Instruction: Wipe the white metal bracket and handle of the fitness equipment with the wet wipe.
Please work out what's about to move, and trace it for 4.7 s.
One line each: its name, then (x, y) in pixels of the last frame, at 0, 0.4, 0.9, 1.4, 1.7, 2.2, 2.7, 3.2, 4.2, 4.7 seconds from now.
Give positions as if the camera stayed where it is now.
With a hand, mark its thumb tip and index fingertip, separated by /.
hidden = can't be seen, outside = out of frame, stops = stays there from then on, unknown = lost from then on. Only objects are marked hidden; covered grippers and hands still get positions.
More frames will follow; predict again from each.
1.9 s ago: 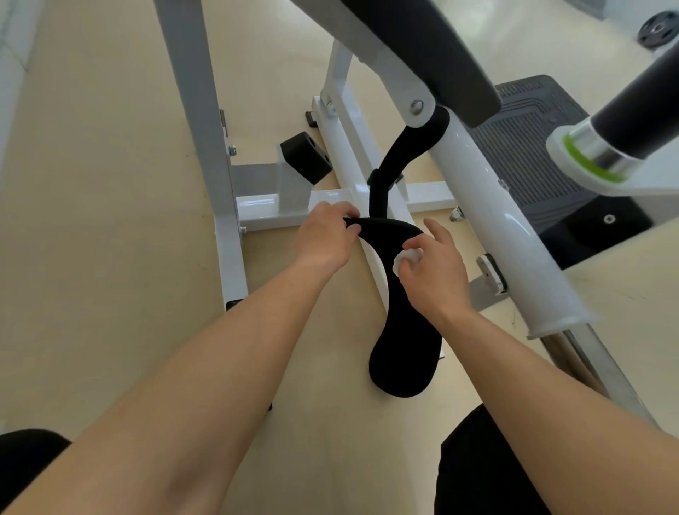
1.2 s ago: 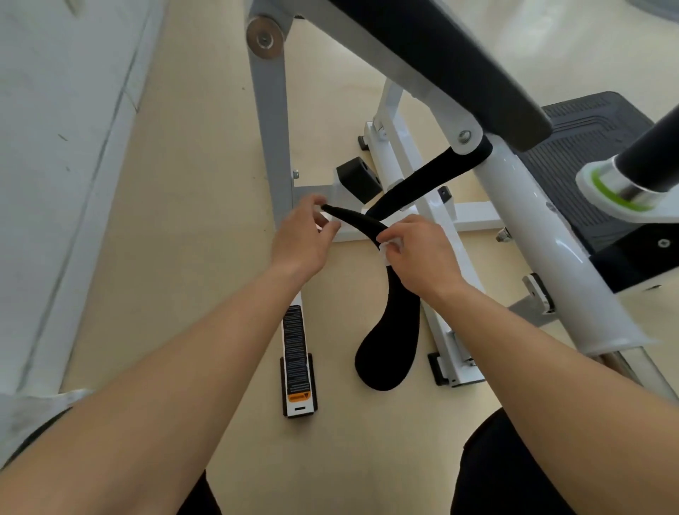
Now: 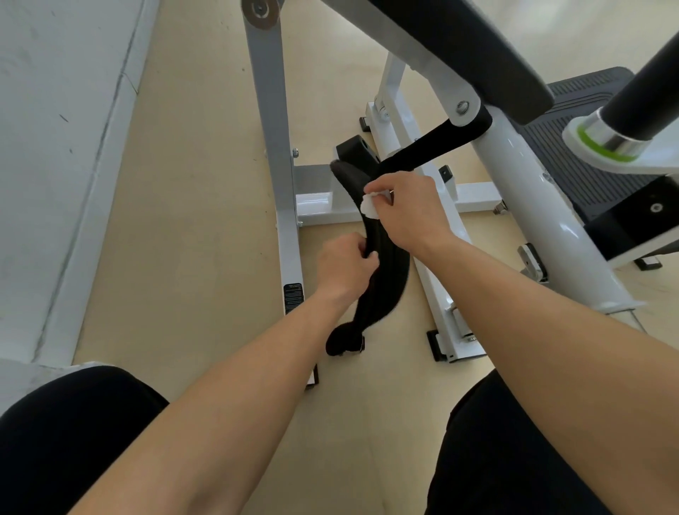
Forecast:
white wet wipe: (370, 206) (386, 216) (345, 232) (392, 264) (410, 257) (445, 256) (438, 264) (452, 265) (458, 281) (454, 264)
black padded belt: (382, 260) (347, 212) (303, 205) (331, 205) (328, 201) (320, 210) stops
left hand: (375, 249)/(371, 252) (306, 205)/(312, 201) (269, 168)/(287, 160) (297, 177)/(309, 164) (327, 206)/(316, 179) (444, 264)/(445, 248) (422, 266)/(422, 264) (443, 265)/(448, 279) (457, 279)/(457, 281) (453, 278)/(455, 265)
right hand: (379, 190)/(367, 183) (401, 203)/(388, 198) (356, 221)/(348, 214) (404, 252)/(392, 249) (420, 249)/(413, 240) (456, 254)/(453, 248) (461, 259)/(457, 252) (462, 257)/(465, 261) (465, 271)/(465, 268) (461, 264)/(450, 245)

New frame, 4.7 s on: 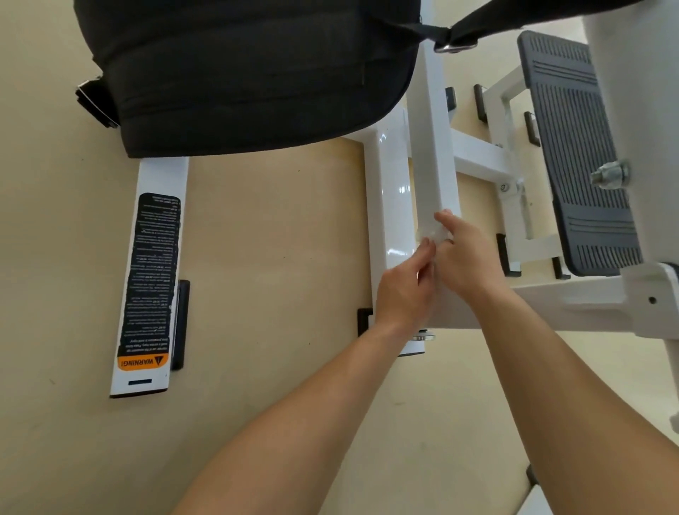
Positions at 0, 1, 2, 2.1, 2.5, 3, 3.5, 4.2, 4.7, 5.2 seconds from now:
white wet wipe: (437, 238) (442, 185) (431, 133) (431, 151) (449, 205) (395, 269) (299, 338) hidden hidden hidden
left hand: (429, 257)/(436, 239) (427, 206)/(424, 177) (420, 148)/(420, 127) (421, 167)/(421, 147) (423, 251)/(436, 222) (380, 266)/(388, 260) (263, 334)/(266, 327) unknown
right hand: (451, 241)/(440, 207) (432, 183)/(454, 172) (437, 131)/(451, 116) (435, 152)/(450, 133) (436, 217)/(449, 197) (409, 247)/(400, 238) (289, 330)/(288, 326) unknown

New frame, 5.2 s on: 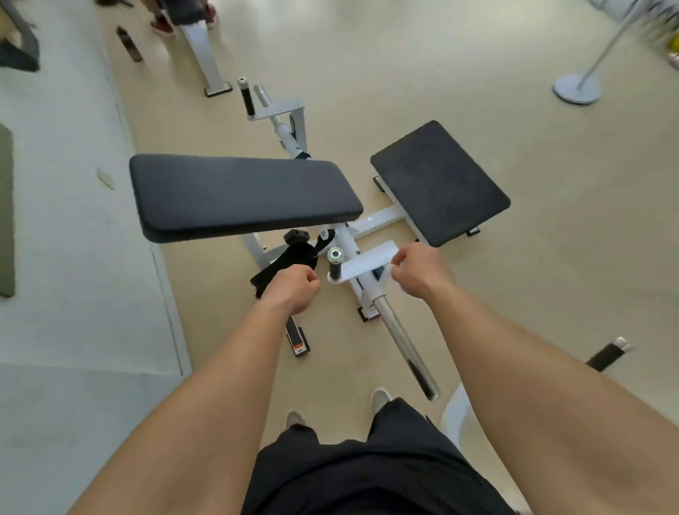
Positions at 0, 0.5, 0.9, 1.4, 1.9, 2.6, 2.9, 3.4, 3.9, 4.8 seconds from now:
white wet wipe: (394, 267) (559, 315) outside outside outside outside outside outside outside outside
left hand: (315, 282)/(321, 290) (465, 274)/(464, 280) (576, 276)/(569, 284) (634, 274)/(627, 279) (653, 193)/(649, 196) outside outside outside outside unknown
right hand: (397, 267)/(392, 264) (566, 311)/(560, 312) outside outside outside outside outside outside outside outside

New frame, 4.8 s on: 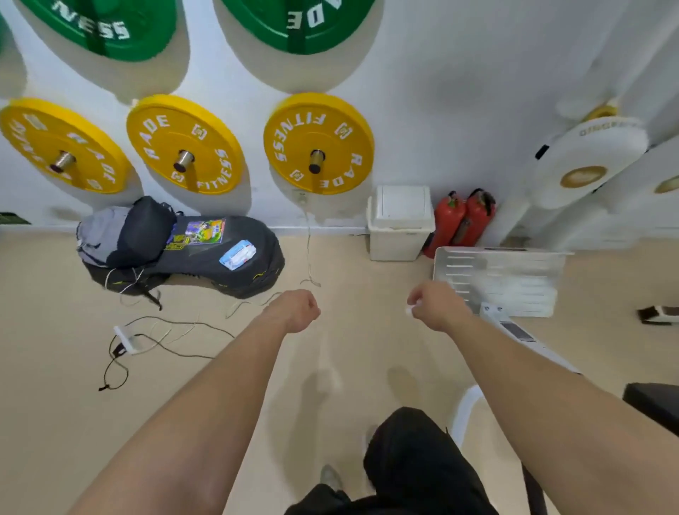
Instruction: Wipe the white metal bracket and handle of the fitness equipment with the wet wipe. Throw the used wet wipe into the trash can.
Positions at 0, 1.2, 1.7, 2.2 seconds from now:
white wet wipe: (411, 310) (417, 211) (412, 210) (411, 214)
white trash can swing lid: (403, 204) (406, 194) (406, 190) (403, 195)
left hand: (315, 311)/(314, 313) (392, 212)/(394, 208) (391, 212)/(391, 200) (390, 210)/(392, 203)
right hand: (415, 311)/(410, 305) (417, 210)/(417, 207) (413, 213)/(417, 204) (410, 217)/(414, 208)

